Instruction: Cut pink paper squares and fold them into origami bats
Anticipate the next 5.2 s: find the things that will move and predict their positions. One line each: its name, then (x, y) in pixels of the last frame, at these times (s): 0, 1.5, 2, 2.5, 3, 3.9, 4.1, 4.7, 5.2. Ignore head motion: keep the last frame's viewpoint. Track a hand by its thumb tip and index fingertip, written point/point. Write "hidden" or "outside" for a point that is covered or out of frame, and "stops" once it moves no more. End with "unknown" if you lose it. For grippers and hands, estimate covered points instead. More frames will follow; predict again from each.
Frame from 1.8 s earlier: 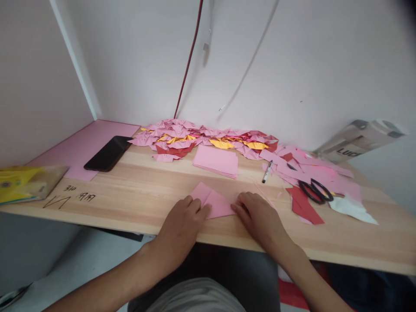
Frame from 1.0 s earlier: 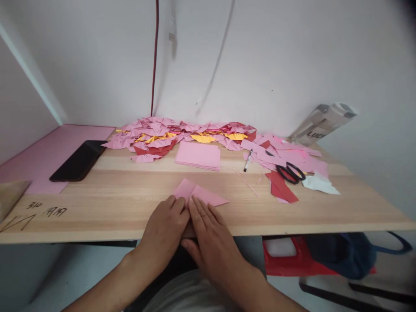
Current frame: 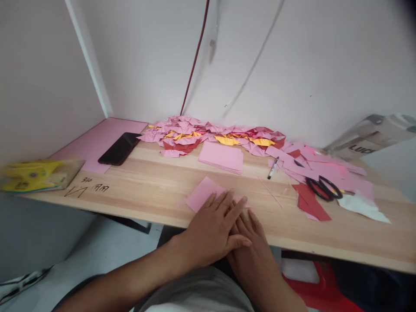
folded pink paper: (205, 193) (215, 197) (223, 223) (229, 184) (228, 183) (232, 174) (235, 175) (231, 181) (244, 190)
left hand: (251, 246)/(245, 201) (211, 234)/(216, 209) (206, 230)/(217, 223) (222, 191)/(232, 205) (222, 181)/(229, 184) (229, 179)/(231, 192) (234, 183)/(241, 192) (216, 163)/(224, 169) (233, 179)/(241, 184)
right hand: (227, 235)/(220, 209) (227, 228)/(229, 200) (248, 249)/(233, 245) (247, 220)/(230, 207) (255, 209)/(244, 205) (236, 206)/(227, 217) (239, 208)/(228, 217) (238, 215)/(228, 226) (243, 186)/(237, 192)

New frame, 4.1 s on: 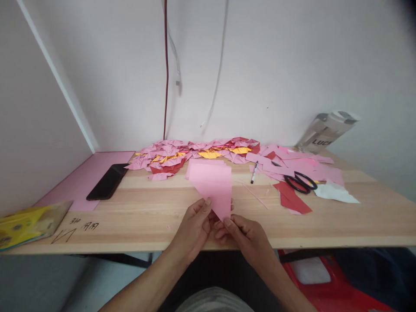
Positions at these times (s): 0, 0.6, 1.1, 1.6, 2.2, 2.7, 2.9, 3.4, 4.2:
folded pink paper: (215, 189) (212, 195) (225, 201) (224, 190) (217, 187) (212, 178) (205, 164) (202, 169) (205, 172)
black scissors: (299, 181) (299, 181) (299, 181) (299, 181) (299, 178) (302, 174) (259, 193) (237, 200) (235, 201)
left hand: (213, 197)/(221, 204) (194, 182)/(203, 185) (212, 194)/(220, 197) (218, 183)/(221, 189) (213, 177)/(206, 187) (208, 169)/(200, 181) (202, 156)/(201, 164) (199, 161)/(203, 161) (202, 164)/(207, 165)
right hand: (224, 219)/(217, 230) (223, 226)/(218, 239) (224, 197)/(222, 204) (250, 184)/(244, 190) (297, 169)/(294, 170) (308, 169)/(288, 177) (265, 187)/(245, 198) (233, 198)/(228, 207) (232, 200)/(228, 209)

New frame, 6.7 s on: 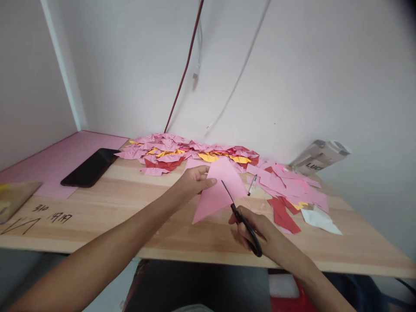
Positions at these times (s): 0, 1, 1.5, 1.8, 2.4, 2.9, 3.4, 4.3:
folded pink paper: (218, 188) (221, 197) (224, 196) (232, 198) (266, 200) (276, 193) (276, 194) (253, 187)
black scissors: (242, 221) (245, 225) (247, 221) (256, 224) (286, 220) (294, 211) (295, 206) (295, 192)
left hand: (221, 181)/(222, 172) (229, 191)/(227, 179) (230, 188)/(230, 178) (242, 189)/(240, 178) (283, 192)/(279, 185) (290, 185)/(286, 181) (293, 186)/(290, 183) (266, 179)/(257, 182)
right hand: (237, 223)/(233, 228) (238, 220)/(234, 230) (238, 217)/(235, 226) (248, 218)/(245, 228) (279, 211)/(284, 230) (291, 204)/(292, 222) (292, 197)/(289, 208) (289, 189)/(300, 203)

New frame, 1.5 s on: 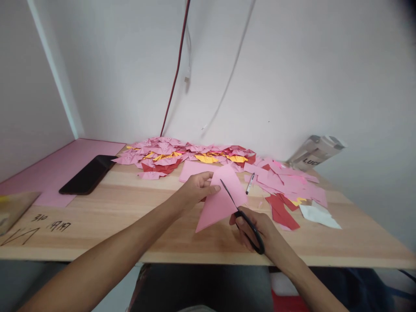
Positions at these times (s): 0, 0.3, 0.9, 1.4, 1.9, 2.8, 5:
folded pink paper: (220, 197) (228, 198) (261, 198) (271, 190) (272, 192) (248, 186) (213, 190)
black scissors: (244, 220) (252, 222) (282, 217) (290, 208) (292, 203) (292, 188) hidden
left hand: (225, 188)/(225, 178) (236, 188)/(235, 178) (277, 190)/(273, 183) (284, 182)/(281, 178) (288, 183)/(286, 180) (260, 177)/(253, 181) (211, 185)/(198, 191)
right hand: (234, 216)/(233, 226) (243, 217)/(242, 227) (275, 209)/(281, 227) (286, 201)/(288, 218) (287, 194)/(286, 205) (286, 185)/(298, 199) (222, 193)/(225, 199)

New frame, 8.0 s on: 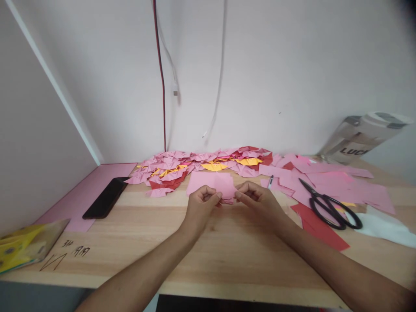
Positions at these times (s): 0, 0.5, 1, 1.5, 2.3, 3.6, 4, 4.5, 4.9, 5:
left hand: (224, 193)/(221, 199) (224, 192)/(218, 195) (222, 192)/(218, 197) (224, 191)/(219, 197) (224, 193)/(220, 198) (225, 195)/(221, 198) (231, 200)/(222, 189) (228, 201)/(227, 196) (230, 202)/(224, 203) (229, 201)/(224, 202)
right hand: (235, 193)/(239, 199) (236, 193)/(238, 199) (235, 193)/(239, 198) (237, 191)/(241, 196) (237, 194)/(236, 186) (236, 200)/(239, 201) stops

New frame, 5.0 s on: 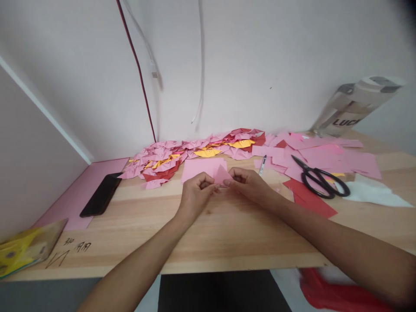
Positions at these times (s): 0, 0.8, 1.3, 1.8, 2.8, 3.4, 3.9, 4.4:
folded pink paper: (221, 178) (222, 177) (221, 178) (217, 174) (226, 200) (219, 179) (222, 178) (219, 186)
left hand: (221, 184)/(216, 187) (221, 185)/(214, 178) (222, 185)/(213, 180) (218, 182)/(211, 179) (226, 192)/(223, 197) (208, 180)/(214, 182) (217, 183)/(216, 174) (225, 185)/(214, 190)
right hand: (225, 183)/(230, 186) (223, 186)/(235, 188) (226, 186)/(235, 188) (224, 186)/(230, 187) (224, 183)/(229, 186) (233, 170)/(237, 180) (226, 181)/(232, 189) (223, 190)/(240, 190)

